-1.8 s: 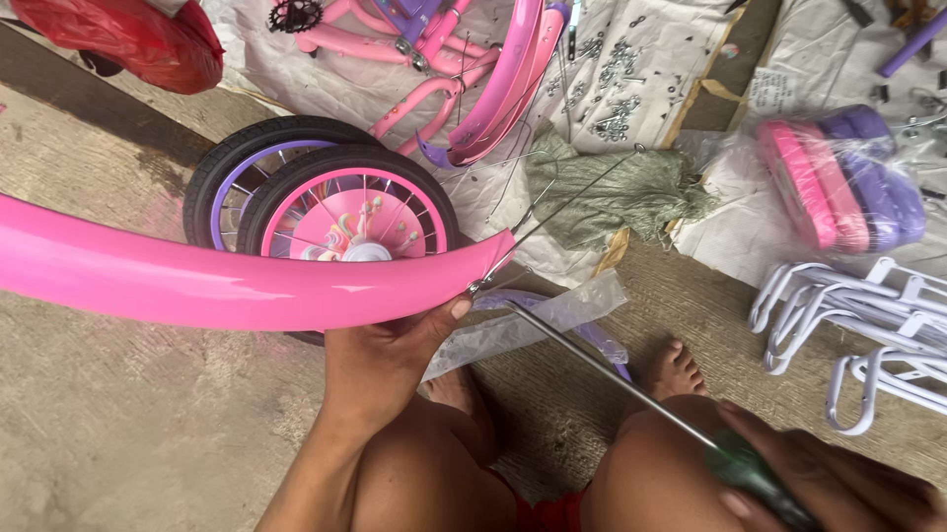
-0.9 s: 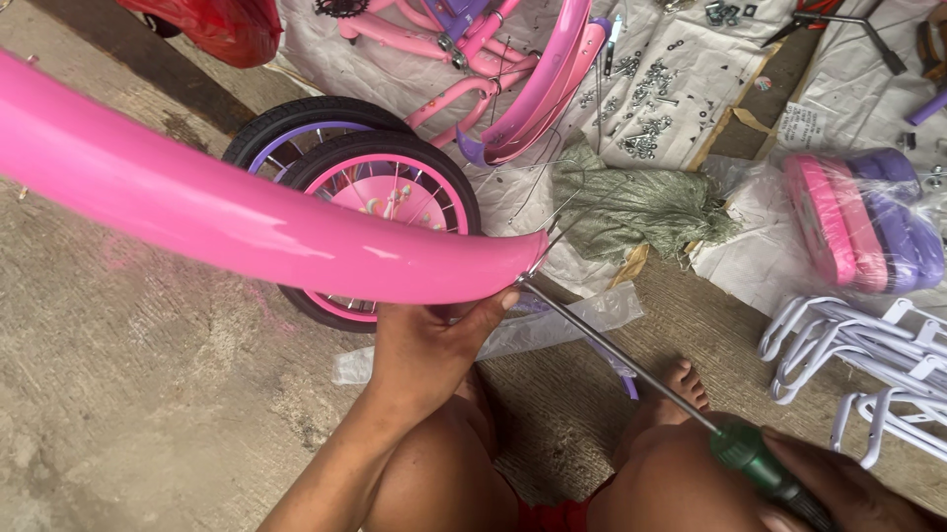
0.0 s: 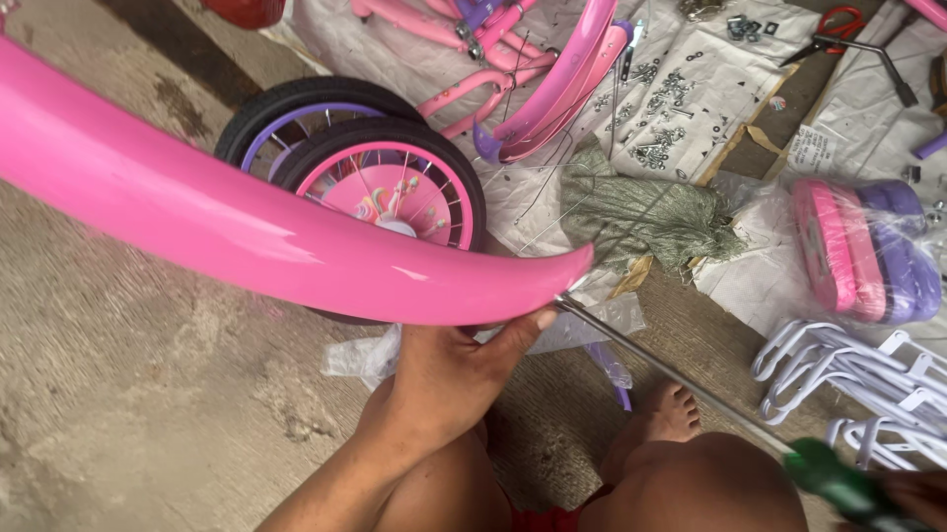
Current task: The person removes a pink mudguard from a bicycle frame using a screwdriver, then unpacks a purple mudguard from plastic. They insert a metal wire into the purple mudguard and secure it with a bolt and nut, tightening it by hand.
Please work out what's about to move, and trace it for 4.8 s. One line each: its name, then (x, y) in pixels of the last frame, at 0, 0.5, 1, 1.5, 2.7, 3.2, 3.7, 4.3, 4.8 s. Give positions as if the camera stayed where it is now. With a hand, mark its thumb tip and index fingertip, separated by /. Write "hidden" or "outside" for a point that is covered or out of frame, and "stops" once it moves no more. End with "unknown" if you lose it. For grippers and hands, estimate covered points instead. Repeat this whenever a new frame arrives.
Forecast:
pink mudguard: (244, 232) (240, 221) (242, 201) (270, 153) (341, 105) (286, 127) (253, 240) (238, 423) (214, 422)
green-handled screwdriver: (747, 426) (733, 426) (737, 429) (727, 415) (705, 377) (828, 379) (705, 412) (735, 417) (762, 423)
left hand: (549, 314)/(543, 284) (536, 309)/(527, 281) (534, 302)/(525, 272) (523, 293)/(527, 276) (491, 281)/(486, 264) (512, 288)/(522, 268) (529, 341)/(532, 315) (546, 450)/(545, 399) (510, 481)/(495, 451)
right hand: (782, 493)/(820, 445) (790, 486)/(822, 435) (791, 484)/(818, 431) (787, 480)/(806, 425) (774, 442)/(759, 393) (848, 400)/(825, 373) (740, 365)/(735, 347) (611, 395)/(567, 379) (590, 386)/(550, 391)

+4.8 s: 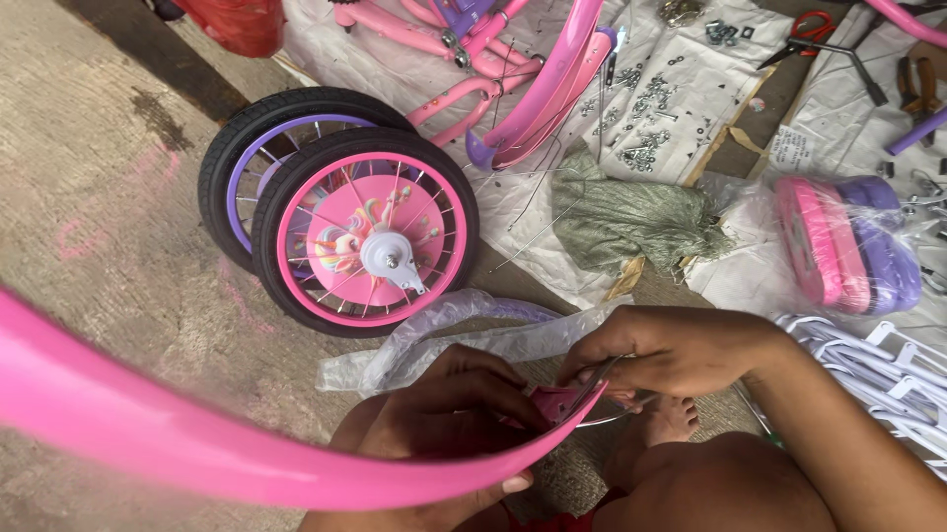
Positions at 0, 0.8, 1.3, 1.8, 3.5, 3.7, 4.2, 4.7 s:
pink mudguard: (222, 451) (220, 482) (271, 172) outside (533, 113) stops
small silver wrench: (604, 369) (570, 385) (619, 259) (675, 303) (655, 365) stops
bent metal wire stays: (530, 222) (530, 222) (530, 222) (530, 222) (530, 222) (521, 211) (523, 245) (581, 227)
left hand: (532, 495)/(515, 465) (552, 456)/(538, 420) (548, 408)/(542, 359) (552, 3)/outside (578, 173)/(552, 137) (567, 208)/(543, 169) (541, 227)/(540, 213) (590, 220)/(577, 216)
right hand: (599, 392)/(559, 398) (590, 391)/(549, 374) (620, 284)/(590, 276) (671, 320)/(651, 316) (656, 394)/(667, 379) stops

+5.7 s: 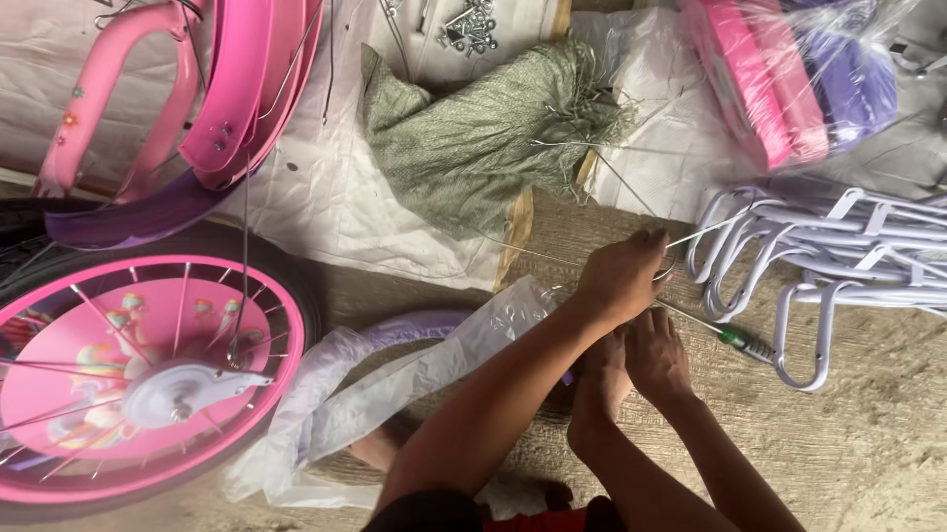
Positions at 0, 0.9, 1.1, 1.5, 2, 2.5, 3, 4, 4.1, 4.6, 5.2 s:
bent metal wire stays: (666, 236) (670, 161) stops
long purple mudguard: (429, 324) (429, 324) (429, 324) (429, 324) (409, 325) (433, 302) (450, 299) (478, 272) (482, 271) (489, 260) (477, 335)
short purple mudguard: hidden hidden hidden hidden hidden hidden hidden (480, 262) (484, 262) (507, 252) (505, 324)
clear plastic sleeve: (348, 352) (348, 352) (348, 352) (348, 352) (255, 520) (298, 478) (354, 446) (359, 421) (364, 418) (352, 440) (249, 469)
left hand: (674, 272)/(664, 235) (402, 371)/(385, 344) (387, 445)/(377, 409) (342, 406)/(314, 372) (340, 434)/(297, 414) (346, 426)/(308, 409) (337, 411)/(338, 420) (314, 392)/(306, 372) (313, 391)/(306, 371) (279, 393)/(263, 377) (218, 401)/(204, 382)
right hand: (623, 324)/(633, 312) (640, 328)/(642, 302) (613, 344)/(616, 314) (564, 361)/(562, 301) (573, 335)/(567, 291) (579, 324)/(592, 286) (584, 322)/(582, 294) (651, 303)/(634, 276) (651, 307)/(637, 277) (644, 312)/(648, 277) (651, 362)/(617, 325)

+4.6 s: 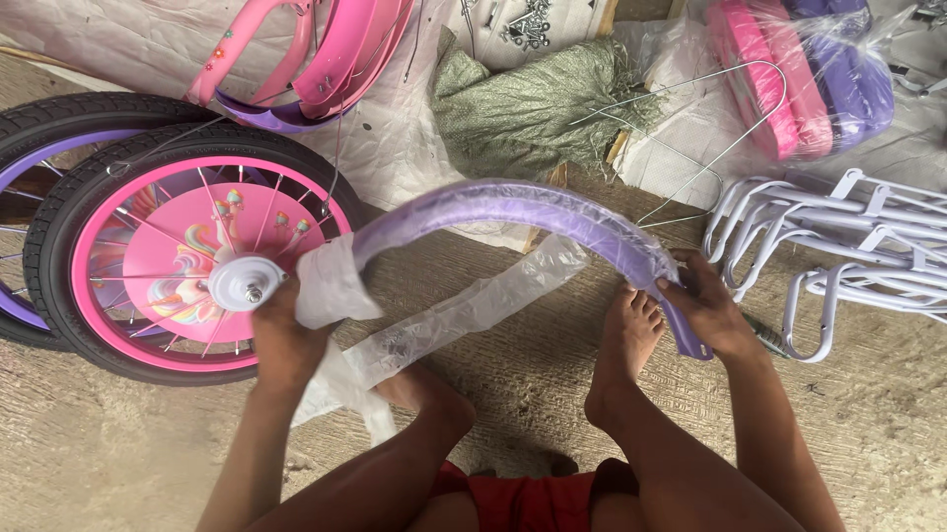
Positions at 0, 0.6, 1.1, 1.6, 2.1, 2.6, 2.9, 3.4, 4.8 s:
long purple mudguard: (525, 204) (508, 262) (540, 257) (630, 272) (635, 201) (678, 142) (599, 144) (651, 91) (481, 115)
short purple mudguard: (540, 207) (533, 266) (566, 267) (654, 288) (670, 240) (699, 203) (641, 201) (657, 190) (565, 214)
clear plastic sleeve: (429, 214) (352, 260) (258, 260) (195, 308) (369, 296) (226, 359) (207, 306) (235, 339) (253, 339)
flat clear plastic sleeve: (451, 318) (451, 318) (451, 318) (451, 318) (451, 318) (451, 318) (451, 318) (430, 321) (334, 386)
left hand: (330, 301)/(321, 282) (284, 289)/(278, 268) (124, 275)/(100, 257) outside (356, 327)/(341, 315) (326, 381)/(323, 355) (420, 351)/(408, 285) (320, 439)/(319, 425) (467, 322)/(449, 277)
right hand: (660, 284)/(666, 257) (663, 326)/(634, 299) (680, 329)/(649, 301) (738, 351)/(715, 320) (741, 345)/(719, 299) (748, 339)/(731, 282) (710, 327)/(689, 275) (701, 335)/(677, 275) (614, 313)/(589, 255)

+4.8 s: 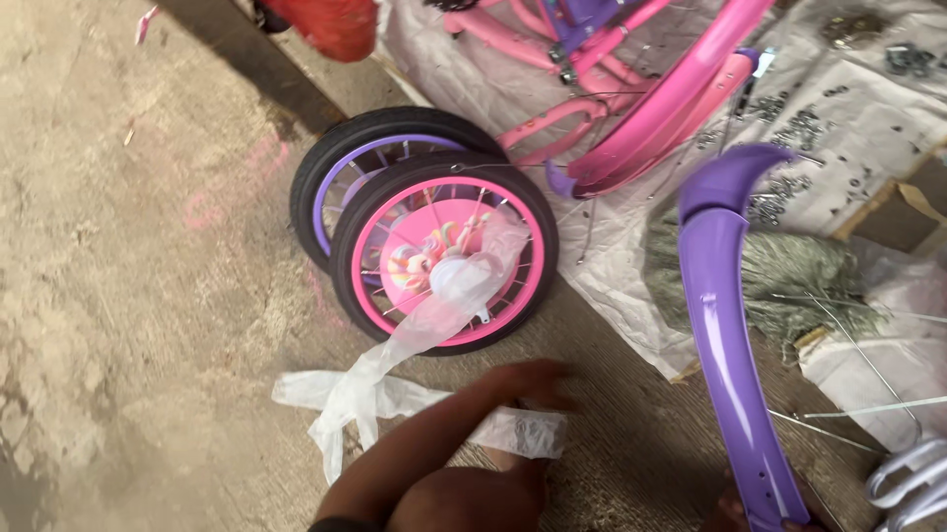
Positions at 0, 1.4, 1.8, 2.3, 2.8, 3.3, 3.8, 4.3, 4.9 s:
long purple mudguard: (713, 251) (887, 360) (869, 298) (850, 261) stops
short purple mudguard: (732, 369) (631, 365) (660, 348) (680, 360) (687, 372) (696, 395) (702, 398) (707, 386) (634, 333)
left hand: (591, 412)/(584, 365) (613, 394)/(622, 384) (615, 387)/(617, 374) (628, 408)/(637, 379) (623, 416)/(647, 356) (606, 432)/(625, 379) (672, 427)/(672, 409) (643, 410)/(656, 376) (605, 329)/(618, 335)
right hand: (746, 489)/(738, 419) (892, 416)/(856, 381) (884, 394)/(845, 380) (811, 422)/(769, 396) (764, 438)/(724, 410) (746, 416)/(736, 401) (708, 434)/(691, 420) (864, 454)/(849, 428) (665, 442)/(652, 431)

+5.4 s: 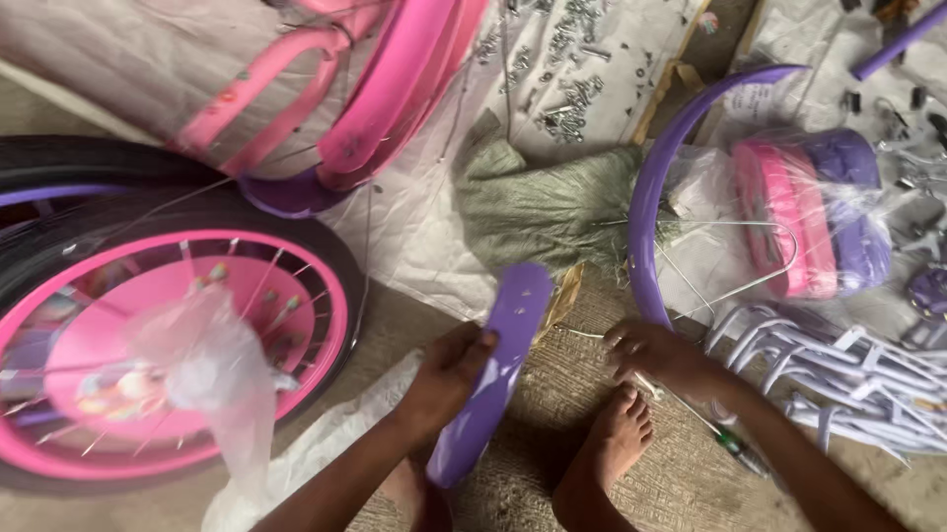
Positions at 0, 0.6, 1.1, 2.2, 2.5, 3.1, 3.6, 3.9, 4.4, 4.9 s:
long purple mudguard: (654, 163) (654, 159) (798, 144) (773, 132) stops
short purple mudguard: (493, 372) (458, 418) (455, 460) (516, 364) (499, 383) (510, 376) (526, 394) (532, 391) (529, 382) (529, 382)
left hand: (492, 331)/(491, 351) (478, 369)/(474, 397) (471, 423)/(467, 432) (500, 349)/(507, 365) (481, 376)/(482, 389) (511, 349)/(516, 352) (550, 373)/(546, 372) (560, 369)/(545, 372) (568, 363)/(554, 363) (571, 367)/(560, 363)
right hand: (617, 359)/(606, 343) (659, 321)/(670, 309) (850, 234)/(880, 231) unknown

